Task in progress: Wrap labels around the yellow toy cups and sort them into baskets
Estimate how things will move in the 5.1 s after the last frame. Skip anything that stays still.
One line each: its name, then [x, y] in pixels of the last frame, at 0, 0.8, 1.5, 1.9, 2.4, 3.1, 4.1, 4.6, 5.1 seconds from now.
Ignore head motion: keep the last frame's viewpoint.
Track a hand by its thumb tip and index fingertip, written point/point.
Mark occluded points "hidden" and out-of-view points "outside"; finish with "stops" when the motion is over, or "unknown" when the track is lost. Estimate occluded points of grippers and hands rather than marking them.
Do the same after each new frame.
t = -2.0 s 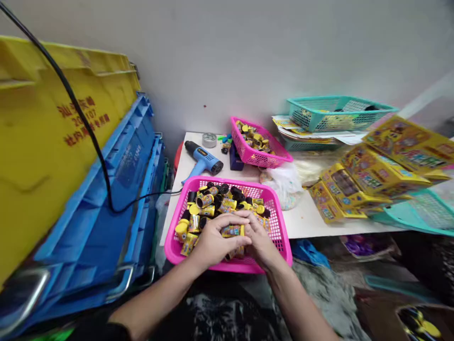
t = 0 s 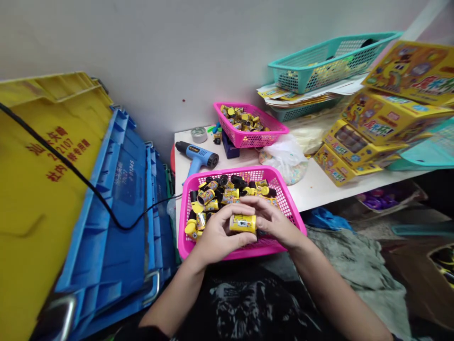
yellow-labelled toy cup: [243, 224] [246, 219] [246, 225] [248, 221] [252, 237] [244, 236] [248, 232] [253, 222] [256, 230]
left hand: [258, 238]/[254, 217] [246, 232]/[251, 203] [239, 230]/[246, 218] [259, 230]/[257, 215] [270, 251]/[271, 232] [257, 253]/[258, 233] [264, 248]/[268, 226] [234, 220]/[244, 209] [243, 229]/[245, 222]
right hand: [254, 222]/[240, 201] [250, 230]/[247, 206] [249, 238]/[245, 213] [261, 218]/[242, 201] [265, 241]/[245, 214] [260, 239]/[248, 210] [258, 236]/[251, 201] [258, 236]/[260, 215] [259, 242]/[257, 220]

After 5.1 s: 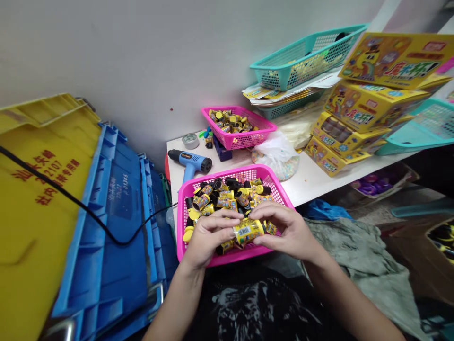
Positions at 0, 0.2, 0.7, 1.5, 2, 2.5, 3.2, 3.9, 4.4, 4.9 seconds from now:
yellow-labelled toy cup: [248, 231] [242, 226] [248, 233] [249, 222] [252, 224] [245, 223] [244, 219] hidden hidden hidden
black toy cup with yellow lid: hidden hidden hidden hidden hidden hidden hidden [274, 184] [279, 203] [284, 210]
left hand: [235, 232]/[237, 225] [246, 232]/[241, 217] [263, 242]/[263, 229] [237, 224]/[244, 211] [241, 222]/[245, 217] [257, 227]/[255, 215] unknown
right hand: [252, 242]/[248, 221] [250, 240]/[246, 219] [259, 233]/[241, 214] [255, 234]/[249, 212] [250, 238]/[248, 215] [256, 221]/[237, 205] [250, 235]/[244, 210] [270, 187]/[267, 177] [277, 208]/[279, 187] [282, 213]/[283, 200]

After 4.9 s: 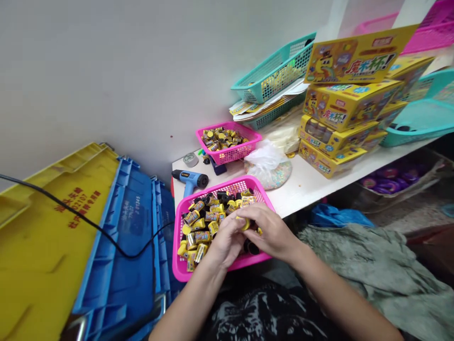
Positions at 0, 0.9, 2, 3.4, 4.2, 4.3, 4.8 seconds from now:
black toy cup with yellow lid: [245, 224] [215, 231] [188, 283] [245, 231] [227, 254] [223, 256] [223, 259]
yellow printed label sleeve: hidden hidden hidden [222, 234] [214, 264] [213, 265] [206, 263]
left hand: [247, 219]/[248, 215] [218, 240]/[211, 228] unknown
right hand: [246, 227]/[237, 215] [221, 243]/[217, 238] [189, 281]/[174, 277] [229, 234]/[231, 222] [230, 254]/[231, 236] [226, 257]/[228, 237] [224, 264]/[226, 250]

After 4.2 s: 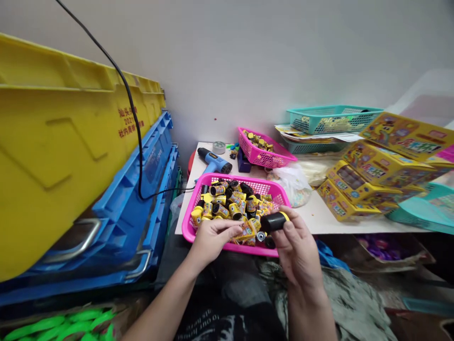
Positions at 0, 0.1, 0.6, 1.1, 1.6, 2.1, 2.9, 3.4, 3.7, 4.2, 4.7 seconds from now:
black toy cup with yellow lid: [274, 222] [267, 223] [258, 228] [263, 221] [265, 226] [261, 231] [265, 226] [260, 228] [258, 231] hidden hidden
yellow printed label sleeve: [248, 229] [246, 230] [238, 226] [242, 227] [251, 231] [243, 230] [242, 227] [245, 222] [245, 223] [226, 226] [220, 218]
left hand: [241, 227]/[243, 222] [241, 228]/[243, 222] [236, 219]/[241, 219] [248, 223]/[251, 226] [251, 226]/[254, 228] [250, 228]/[249, 232] [243, 216]/[244, 218] [244, 216]/[246, 215] [245, 216]/[246, 216] [228, 226]/[226, 217] [217, 214]/[220, 208]
right hand: [283, 220]/[281, 209] [275, 222]/[275, 210] [262, 232]/[262, 223] [263, 229]/[269, 221] [267, 230]/[268, 224] [263, 240]/[261, 229] [267, 230]/[268, 219] [258, 232]/[258, 223] [257, 232]/[256, 226] [267, 195]/[263, 196] [261, 195]/[261, 191]

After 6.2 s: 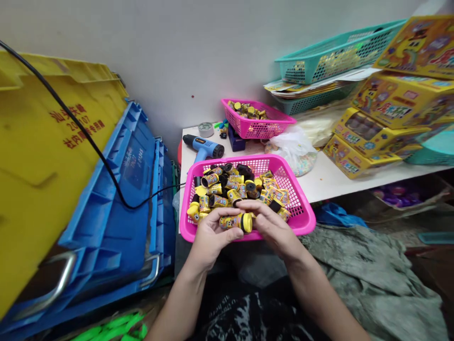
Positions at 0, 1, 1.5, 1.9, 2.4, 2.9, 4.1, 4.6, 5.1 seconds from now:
yellow printed label sleeve: [231, 223] [239, 233] [249, 232] [250, 221] [249, 229] [253, 235] [249, 234] [251, 239] [245, 224]
black toy cup with yellow lid: [237, 223] [245, 236] [252, 233] [252, 221] [253, 229] [257, 235] [252, 234] [254, 239] [248, 223]
left hand: [244, 229]/[238, 213] [253, 235]/[254, 228] [265, 244]/[261, 228] [245, 221]/[249, 208] [244, 229]/[248, 218] [272, 246]/[269, 228] [266, 241]/[264, 223] [269, 244]/[266, 226] [246, 224]/[250, 205]
right hand: [254, 220]/[240, 209] [258, 232]/[242, 209] [266, 231]/[246, 211] [257, 230]/[255, 211] [256, 243]/[258, 220] [275, 228]/[250, 213] [263, 227]/[244, 207] [265, 226]/[246, 218] [253, 229]/[252, 212]

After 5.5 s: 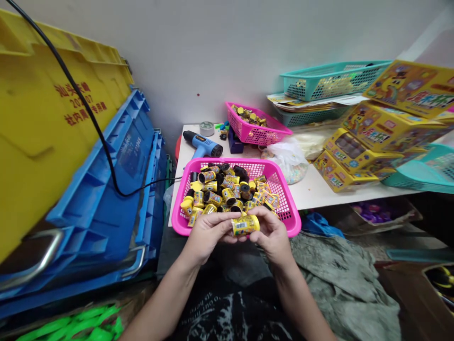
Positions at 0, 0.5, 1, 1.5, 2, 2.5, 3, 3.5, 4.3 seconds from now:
yellow printed label sleeve: [243, 225] [240, 224] [258, 207] hidden hidden hidden hidden hidden hidden
black toy cup with yellow lid: [245, 224] [244, 224] [260, 208] hidden hidden hidden hidden hidden hidden
yellow printed label sleeve: hidden hidden hidden hidden [249, 171] [227, 174] [231, 181] [232, 176] [230, 184]
black toy cup with yellow lid: hidden hidden hidden hidden hidden hidden [251, 184] [248, 170] [236, 183]
left hand: [237, 220]/[241, 214] [253, 228]/[246, 219] [268, 211]/[263, 201] [248, 188]/[251, 186] [250, 166]/[244, 161] [222, 173]/[226, 180] [225, 178]/[229, 179] [225, 178]/[230, 171] [244, 187]/[242, 176]
right hand: [251, 236]/[249, 215] [257, 216]/[246, 208] [271, 197]/[252, 186] [265, 186]/[263, 188] [262, 166]/[255, 164] [259, 186]/[253, 187] [256, 187]/[251, 184] [253, 169]/[252, 167] [244, 174]/[230, 174]

